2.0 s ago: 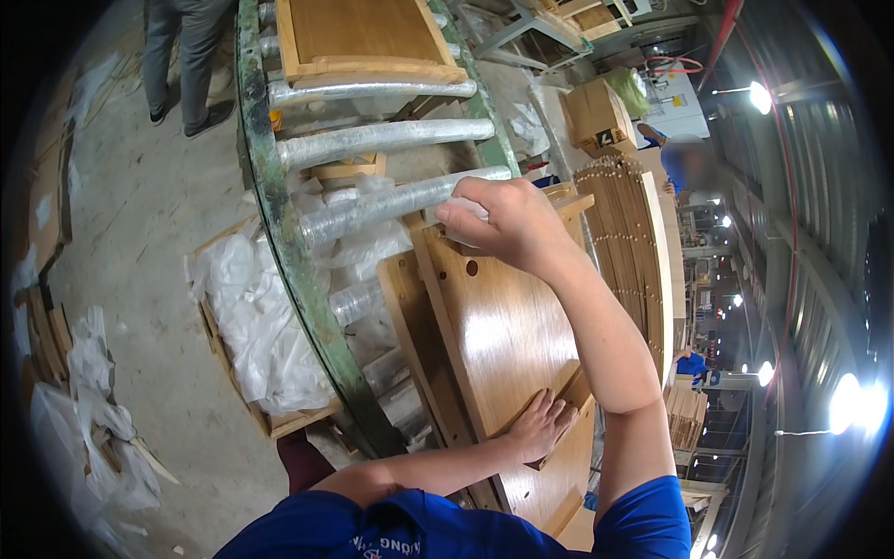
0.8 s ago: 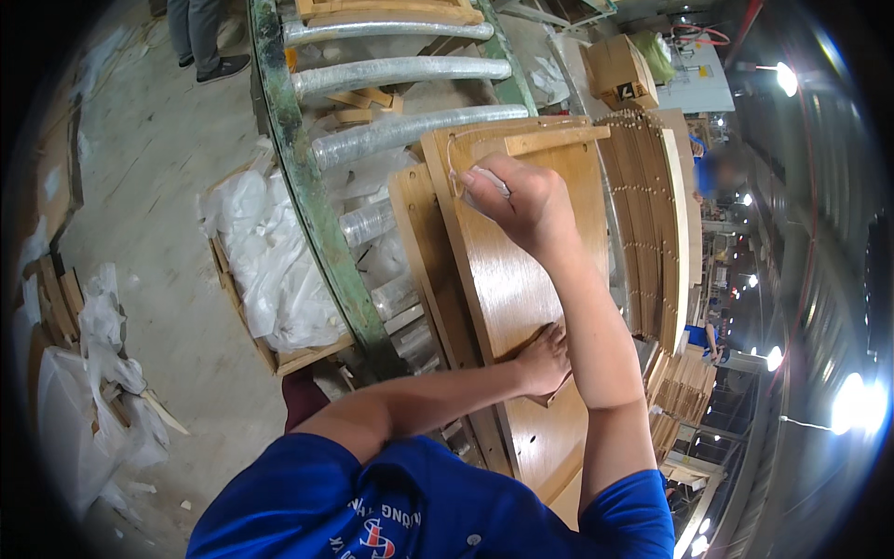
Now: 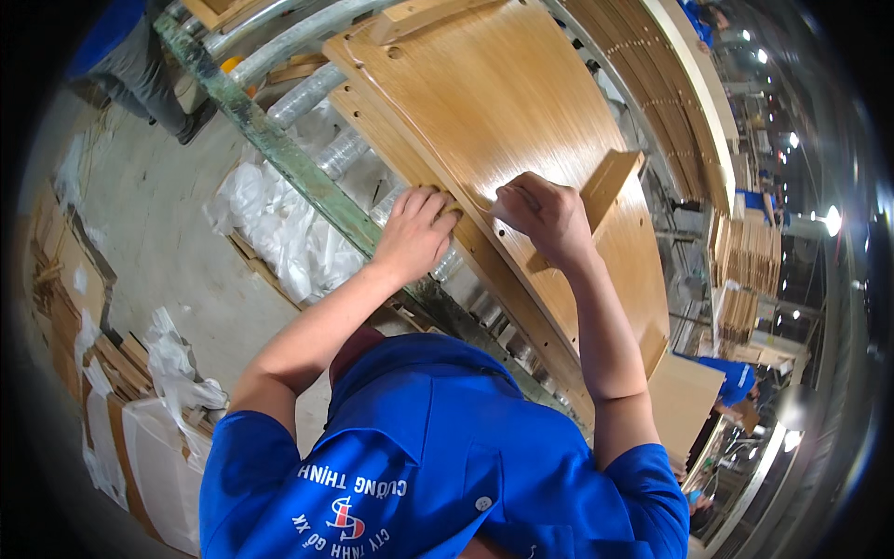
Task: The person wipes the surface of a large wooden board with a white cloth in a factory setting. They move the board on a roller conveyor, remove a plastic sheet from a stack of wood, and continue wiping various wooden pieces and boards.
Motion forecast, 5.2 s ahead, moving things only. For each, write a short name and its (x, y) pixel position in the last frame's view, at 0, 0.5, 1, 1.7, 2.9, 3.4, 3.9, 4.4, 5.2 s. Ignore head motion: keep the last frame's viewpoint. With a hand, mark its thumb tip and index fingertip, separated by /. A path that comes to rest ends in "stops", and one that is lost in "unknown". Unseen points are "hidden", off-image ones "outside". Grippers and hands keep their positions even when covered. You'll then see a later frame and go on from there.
small white glue pouch: (503, 207) (523, 236) (535, 262) (575, 329) (599, 380) (606, 398) (610, 408) (618, 426) (615, 426)
large wooden board with cleats: (545, 161) (563, 197) (574, 211) (600, 245) (651, 320) (629, 306) (626, 316) (625, 324) (626, 330)
left hand: (448, 232)/(455, 214) (495, 212)/(490, 195) (487, 217)/(484, 191) (469, 213)/(464, 192) (490, 299)/(504, 293) (504, 283)/(506, 268) (501, 278)/(501, 262) (503, 275)/(500, 261) (518, 275)/(504, 255)
right hand: (504, 194)/(516, 201) (520, 223)/(528, 227) (531, 256)/(539, 259) (581, 321)/(579, 327) (608, 377)/(600, 378) (615, 396)/(606, 396) (619, 405)/(611, 405) (628, 425)/(621, 423) (620, 432)/(617, 425)

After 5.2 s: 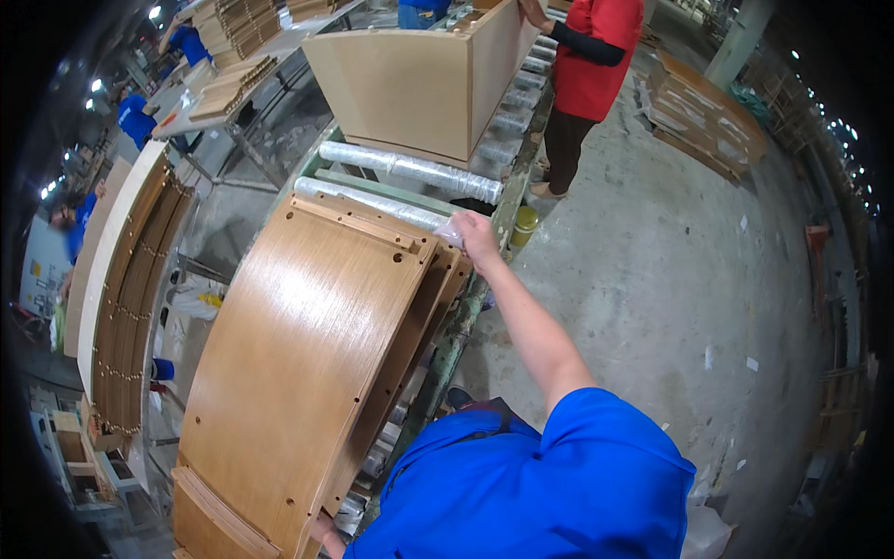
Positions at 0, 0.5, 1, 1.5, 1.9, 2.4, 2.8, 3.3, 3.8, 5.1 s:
small white glue pouch: (450, 231) (487, 269) (475, 428) (573, 413) (662, 381) (653, 387) (632, 396) (597, 372) (540, 352) (531, 318)
large wooden board with cleats: (279, 391) (264, 419) (262, 478) (282, 475) (312, 498) (312, 498) (312, 498) (312, 498) hidden hidden
left hand: (312, 496)/(308, 498) (308, 488)/(303, 488) (309, 481)/(302, 477) (322, 504)/(308, 497) (492, 510)/(486, 504) (534, 507)/(527, 504) (545, 527)/(541, 526) (477, 433)/(475, 434) (423, 338)/(410, 330) (473, 378)/(469, 377)
right hand: (458, 214)/(449, 219) (499, 258)/(476, 251) (478, 409)/(454, 427) (581, 398)/(560, 410) (667, 365)/(654, 373) (656, 368)/(646, 382) (627, 378)/(619, 397) (592, 353)/(578, 368) (540, 338)/(527, 347) (531, 307)/(519, 315)

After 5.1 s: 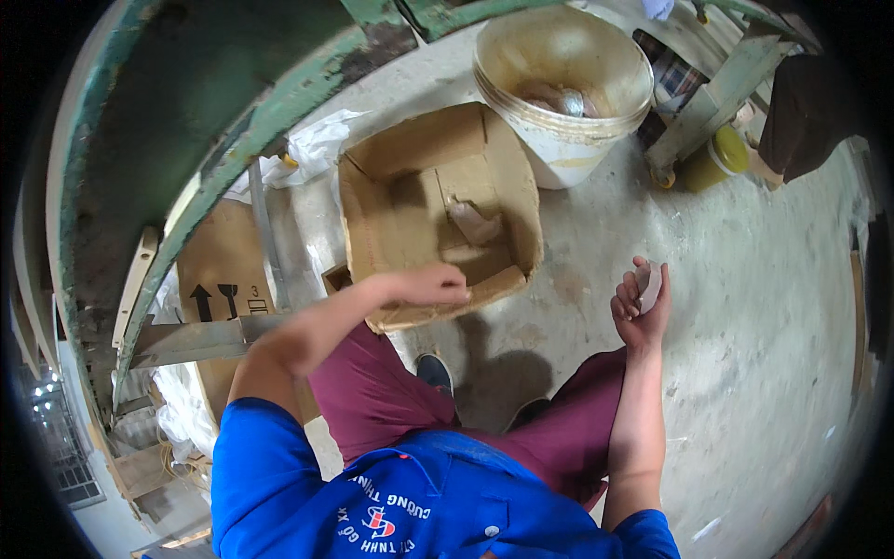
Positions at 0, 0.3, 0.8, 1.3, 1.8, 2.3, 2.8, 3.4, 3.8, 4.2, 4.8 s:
small white glue pouch: (650, 286) (661, 306) (678, 309) (652, 270) (652, 276) (647, 278) (663, 287) (647, 257) (619, 250) (602, 331) (608, 531)
open cardboard box with red print: (440, 212) (456, 229) (456, 229) (456, 229) (473, 225) (392, 155) (384, 127) (384, 127) (384, 127) (384, 127) hidden
spare white glue pouch: (474, 221) (503, 250) (480, 222) (340, 284) hidden hidden hidden hidden hidden hidden hidden
left hand: (464, 297)/(461, 289) (499, 269)/(502, 237) (470, 245)/(470, 243) (352, 295)/(351, 284) (399, 265)/(403, 262) (323, 188)/(337, 193) (449, 275)/(451, 249) (373, 315)/(370, 309) (360, 333)/(356, 328) (362, 396)/(360, 398) outside
right hand: (665, 266)/(636, 260) (679, 287)/(652, 277) (688, 288)/(667, 276) (660, 252)/(638, 246) (666, 260)/(643, 252) (663, 262)/(638, 253) (675, 270)/(653, 257) (657, 245)/(632, 230) (627, 233)/(603, 221) (602, 303)/(580, 297) (557, 489)/(486, 514)

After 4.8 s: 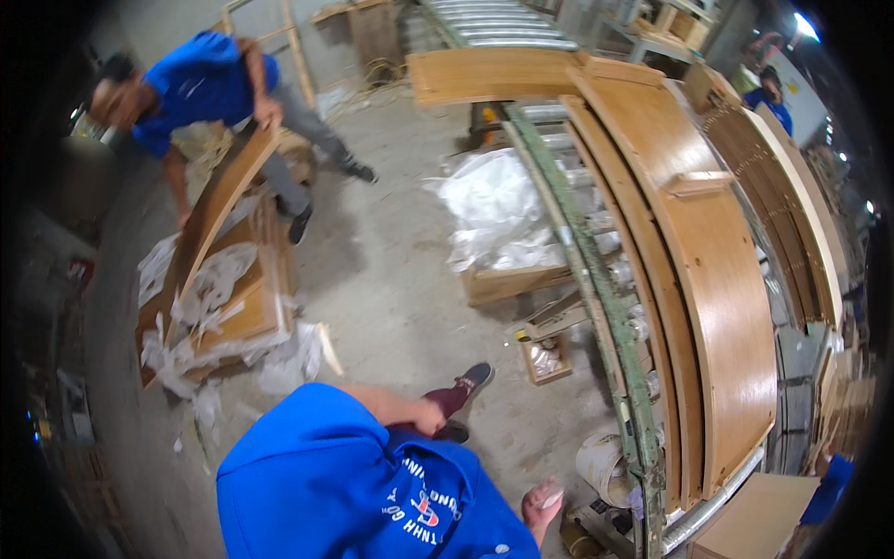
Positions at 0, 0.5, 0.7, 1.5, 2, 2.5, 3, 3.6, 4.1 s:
small white glue pouch: (550, 499) (558, 361) (560, 324) (513, 259) (490, 164) (471, 133) (498, 108) (552, 170) (504, 121)
left hand: (433, 431)/(436, 430) (356, 362)/(360, 363) (356, 349)/(361, 350) (336, 347)/(343, 341) (345, 213)/(354, 210) (327, 267)/(337, 266) (366, 235)/(375, 232) (334, 239)/(343, 242) (377, 224)/(384, 225)
right hand: (560, 487)/(553, 476) (565, 350)/(550, 343) (561, 314)/(546, 307) (517, 244)/(497, 245) (502, 155)/(476, 152) (482, 122)/(457, 123) (507, 99)/(484, 100) (567, 163)/(542, 153) (512, 112)/(491, 113)

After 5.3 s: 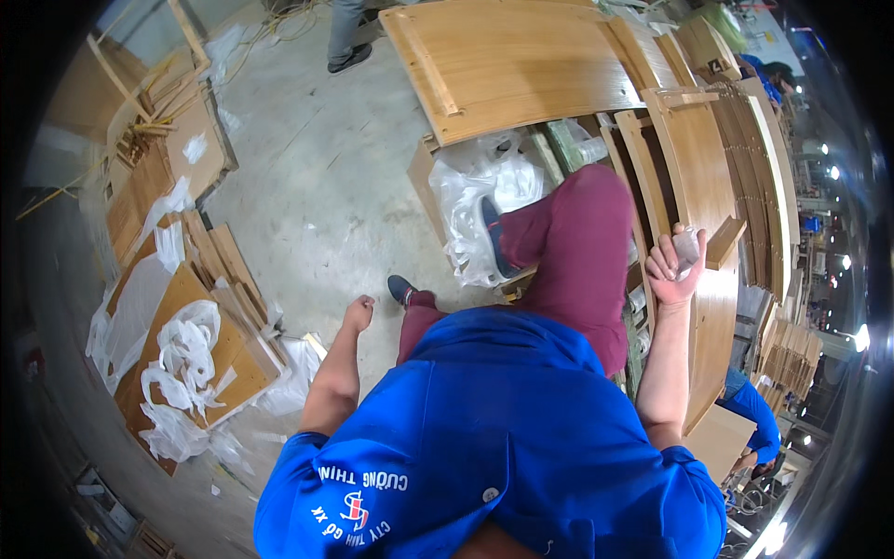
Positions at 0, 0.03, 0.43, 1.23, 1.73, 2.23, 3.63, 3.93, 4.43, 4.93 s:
small white glue pouch: (686, 252) (684, 251) (641, 186) (402, 191) (320, 216) (271, 191) (167, 170) (179, 155) (196, 151) (156, 149)
long white plastic strip: (151, 217) (151, 217) (151, 217) (151, 217) (151, 217) (151, 217) (151, 217) (151, 217) (147, 250) hidden
left hand: (371, 301)/(376, 297) (372, 303)/(377, 298) (373, 284)/(376, 280) (309, 407)/(308, 402) (376, 402)/(378, 396) (279, 398)/(280, 392) (148, 227)/(139, 222) (167, 217)/(161, 197) (162, 226)/(163, 226) unknown
right hand: (704, 230)/(680, 228) (703, 232)/(679, 230) (650, 170)/(633, 170) (397, 145)/(368, 192) (311, 165)/(282, 226) (262, 154)/(243, 192) (168, 159)/(165, 178) (184, 144)/(177, 163) (205, 137)/(192, 155) (158, 138)/(151, 154)

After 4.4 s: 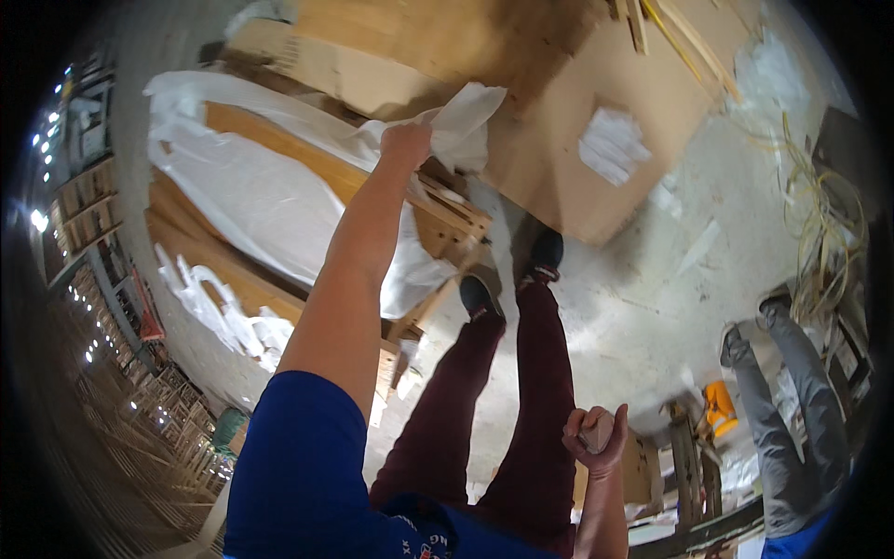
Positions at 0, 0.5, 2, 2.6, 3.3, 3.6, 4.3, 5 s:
small white glue pouch: (594, 436) (603, 442) (527, 490) (507, 512) (373, 554) (355, 530) (369, 502) (390, 483)
long white plastic strip: (349, 137) (89, 459) hidden hidden hidden hidden hidden hidden
wide white plastic sheet: (272, 210) (272, 210) (277, 224) (218, 263) (115, 314) (236, 399) (185, 358) (185, 358)
tangled bunch of white plastic strips: (237, 321) (237, 321) (237, 321) (237, 321) (237, 321) (237, 321) (237, 321) (273, 370)
left hand: (418, 138)/(419, 131) (96, 511)/(94, 506) (415, 273)/(417, 263) (275, 389)/(262, 375) (115, 397)/(102, 395) (321, 472)/(322, 467) (271, 355)/(243, 335) (257, 337)/(247, 324)
right hand: (631, 401)/(589, 426) (650, 390)/(591, 441) (562, 467)/(520, 485) (539, 486)/(488, 508) (368, 546)/(338, 548) (352, 519)/(331, 524) (369, 480)/(350, 493) (397, 465)/(376, 468)

